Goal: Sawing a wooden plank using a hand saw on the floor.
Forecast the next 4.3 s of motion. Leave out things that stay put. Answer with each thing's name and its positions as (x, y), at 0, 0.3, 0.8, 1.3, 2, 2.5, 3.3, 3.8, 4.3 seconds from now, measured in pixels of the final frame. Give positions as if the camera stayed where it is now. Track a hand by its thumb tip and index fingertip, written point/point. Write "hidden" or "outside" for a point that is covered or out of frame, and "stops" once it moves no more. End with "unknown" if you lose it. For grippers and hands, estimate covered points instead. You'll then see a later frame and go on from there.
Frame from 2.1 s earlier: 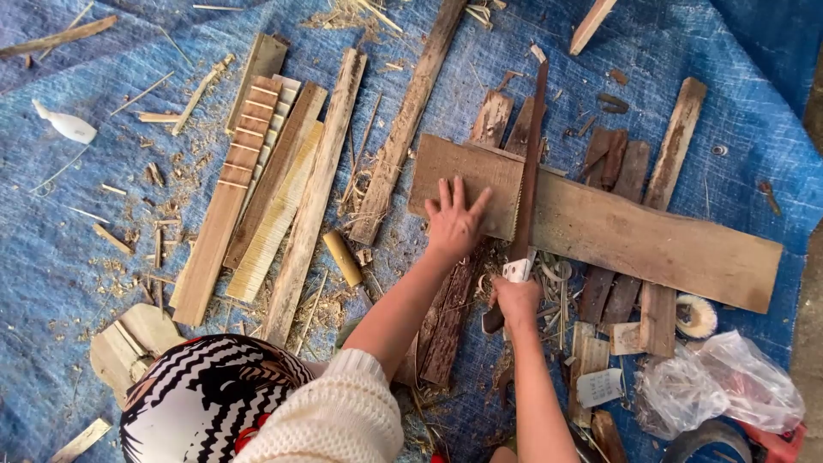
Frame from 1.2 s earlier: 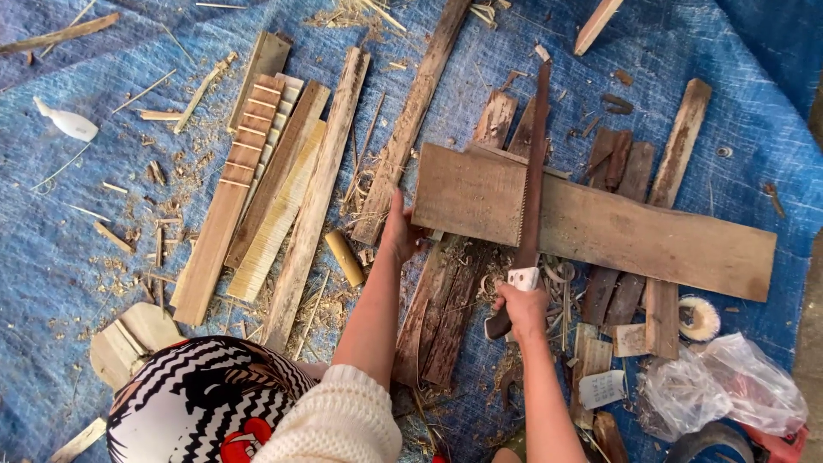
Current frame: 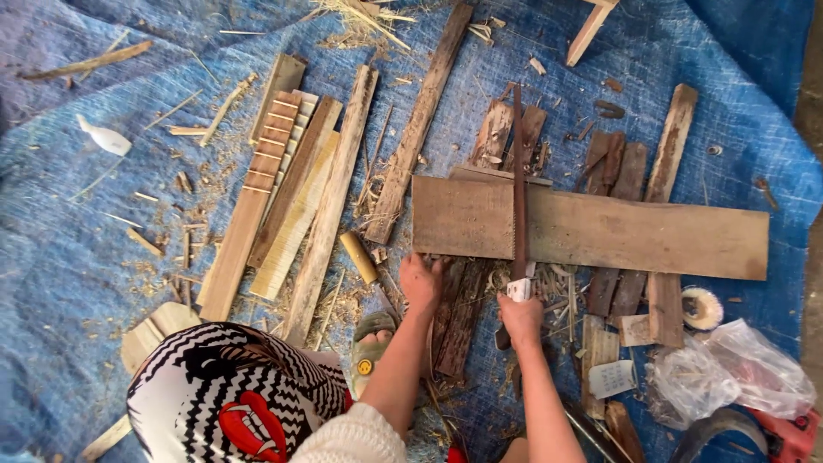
hand saw with rusty blade and white grip: (519, 208) (520, 206) (527, 183) (526, 184) (526, 181) (521, 262) (521, 263) (528, 178) (518, 269)
wide brown wooden plank: (588, 230) (590, 230) (600, 217) (608, 212) (608, 205) (610, 210) (610, 209) (607, 203) (605, 203)
left hand: (441, 262)/(422, 259) (421, 239)/(411, 246) (437, 218)/(406, 196) (485, 219)/(502, 190) (483, 217)/(504, 186) (490, 223)/(504, 189) (486, 213)/(511, 184) stops
right hand: (499, 295)/(508, 300) (503, 296)/(516, 298) (503, 269)/(515, 273) (501, 272)/(511, 272) (503, 261)/(514, 262) (493, 341)/(519, 345) (494, 348)/(497, 358) (501, 258)/(510, 267) (494, 353)/(501, 355)

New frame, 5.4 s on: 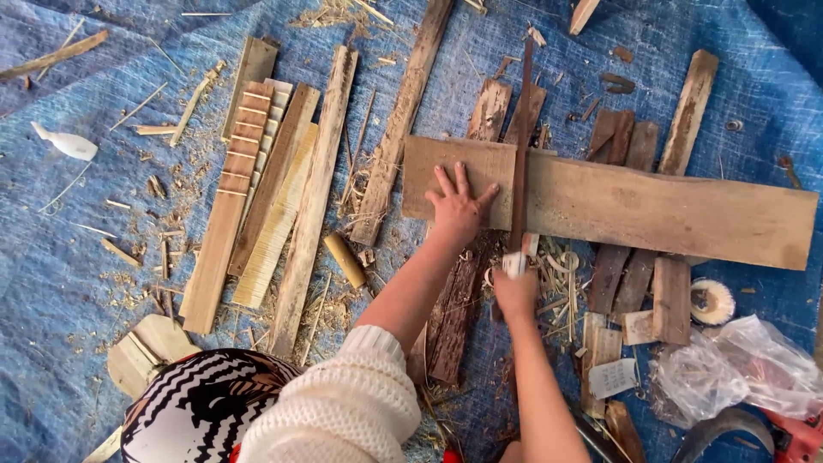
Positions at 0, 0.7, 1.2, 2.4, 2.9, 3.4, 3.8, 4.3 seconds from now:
hand saw with rusty blade and white grip: (519, 177) (512, 269) (521, 181) (515, 275) (518, 169) (514, 271) (521, 169) (514, 276)
right hand: (489, 271)/(512, 271) (486, 362)/(492, 365) (491, 274)/(498, 286) (487, 371)/(504, 367) (489, 261)/(516, 257) (489, 364)/(496, 368) (494, 258)/(512, 255) (489, 370)/(498, 370)

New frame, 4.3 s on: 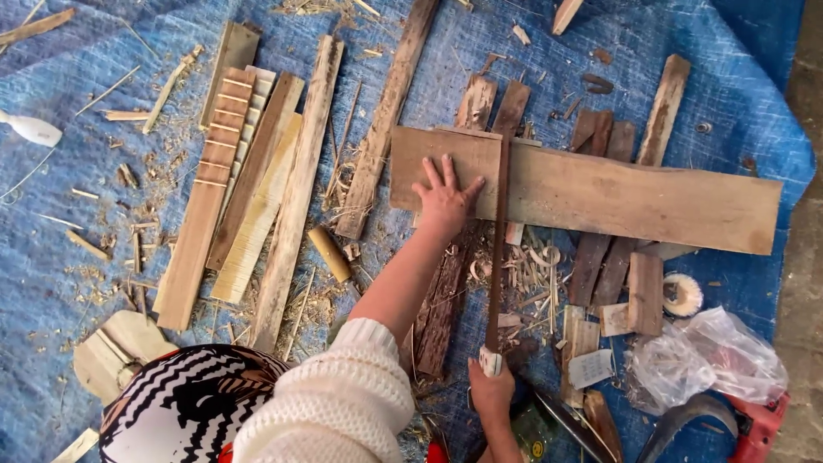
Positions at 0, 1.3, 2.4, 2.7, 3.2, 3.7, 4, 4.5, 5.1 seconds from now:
hand saw with rusty blade and white grip: (496, 268) (504, 158) (507, 171) (499, 265) (503, 161) (495, 263) (505, 169) (499, 244) (506, 154)
right hand: (472, 359)/(480, 359) (477, 249)/(489, 252) (478, 263)/(484, 271) (475, 358)/(482, 357) (477, 249)/(500, 246) (470, 356)/(489, 351) (477, 258)/(495, 259) (473, 339)/(478, 347) (481, 246)/(491, 249)

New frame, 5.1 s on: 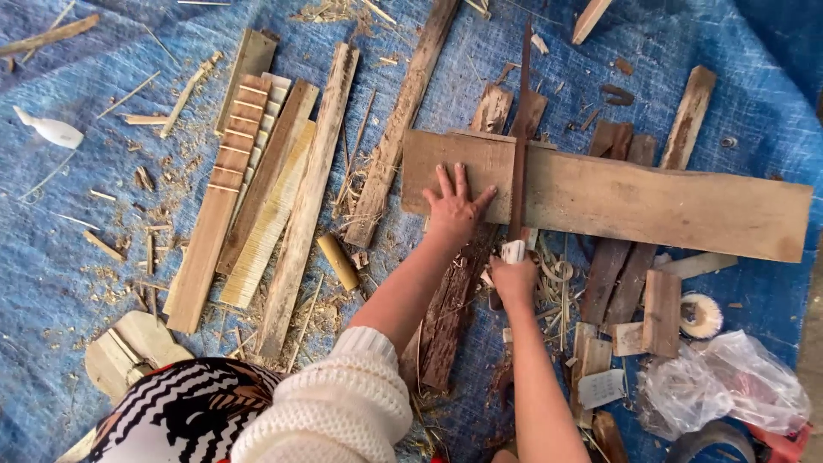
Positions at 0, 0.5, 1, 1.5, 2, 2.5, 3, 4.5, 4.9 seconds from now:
hand saw with rusty blade and white grip: (519, 167) (508, 279) (518, 168) (509, 271) (518, 179) (512, 260) (517, 186) (518, 189) (519, 158)
left hand: (460, 219)/(495, 184) (459, 221)/(494, 188) (470, 219)/(490, 190) (471, 215)/(491, 191) (476, 221)/(491, 190) (464, 219)/(496, 187) (476, 226)/(490, 190) (466, 221)/(493, 189) (467, 208)/(481, 188)
right hand: (492, 260)/(502, 263) (484, 373)/(491, 373) (487, 263)/(507, 262) (479, 366)/(494, 365) (482, 276)/(500, 281) (484, 355)/(489, 361) (486, 279)/(508, 277) (487, 279)/(512, 280) (488, 247)/(513, 242)

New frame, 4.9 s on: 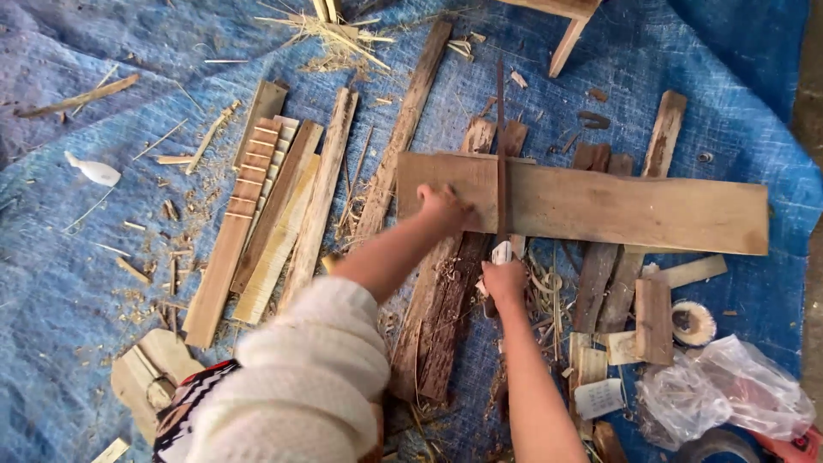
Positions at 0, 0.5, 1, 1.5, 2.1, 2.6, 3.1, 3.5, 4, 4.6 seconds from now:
hand saw with rusty blade and white grip: (502, 180) (500, 173) (500, 183) (496, 248) (499, 220) (504, 190) (496, 264) (503, 191) (497, 249) (501, 176)
wide brown wooden plank: (581, 206) (558, 204) (572, 210) (567, 201) (573, 203) (571, 200) stops
left hand: (457, 227)/(469, 209) (466, 221)/(484, 195) (464, 210)/(479, 199) (447, 201)/(482, 190) (462, 209)/(483, 195) (461, 210)/(480, 193) (450, 200)/(487, 187) (462, 210)/(482, 191) stops
right hand: (479, 262)/(503, 257) (475, 251)/(483, 259) (476, 263)/(500, 261) (464, 336)/(472, 340) (465, 300)/(484, 312) (476, 274)/(496, 276) (466, 352)/(475, 355) (475, 271)/(492, 272) (460, 330)/(489, 337) (480, 258)/(501, 258)

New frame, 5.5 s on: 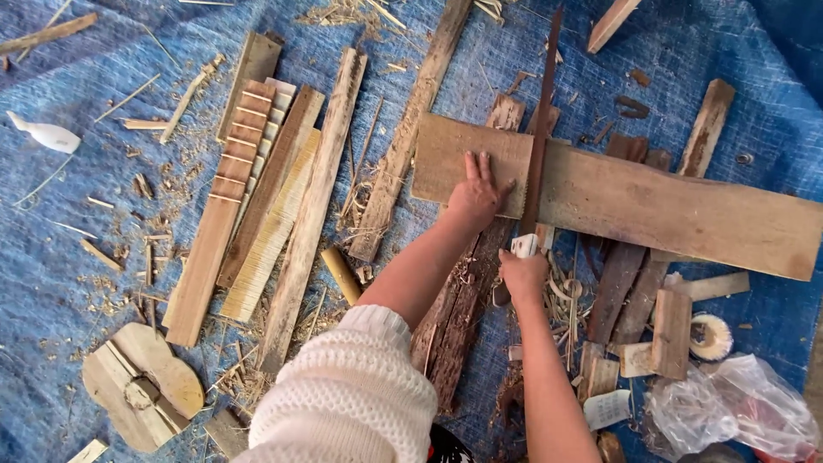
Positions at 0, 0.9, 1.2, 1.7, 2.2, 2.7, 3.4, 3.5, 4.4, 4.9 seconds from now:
hand saw with rusty blade and white grip: (536, 162) (537, 159) (532, 216) (536, 192) (531, 217) (536, 184) (522, 261) (528, 236) (525, 257) (537, 172)
right hand: (503, 251)/(517, 252) (505, 250)/(510, 257) (490, 306)/(508, 314) (494, 286)/(515, 288) (489, 308)/(516, 314) (504, 276)/(517, 276) (489, 356)/(498, 358) (488, 330)/(511, 328) (480, 353)/(500, 357) (500, 265)/(511, 273)

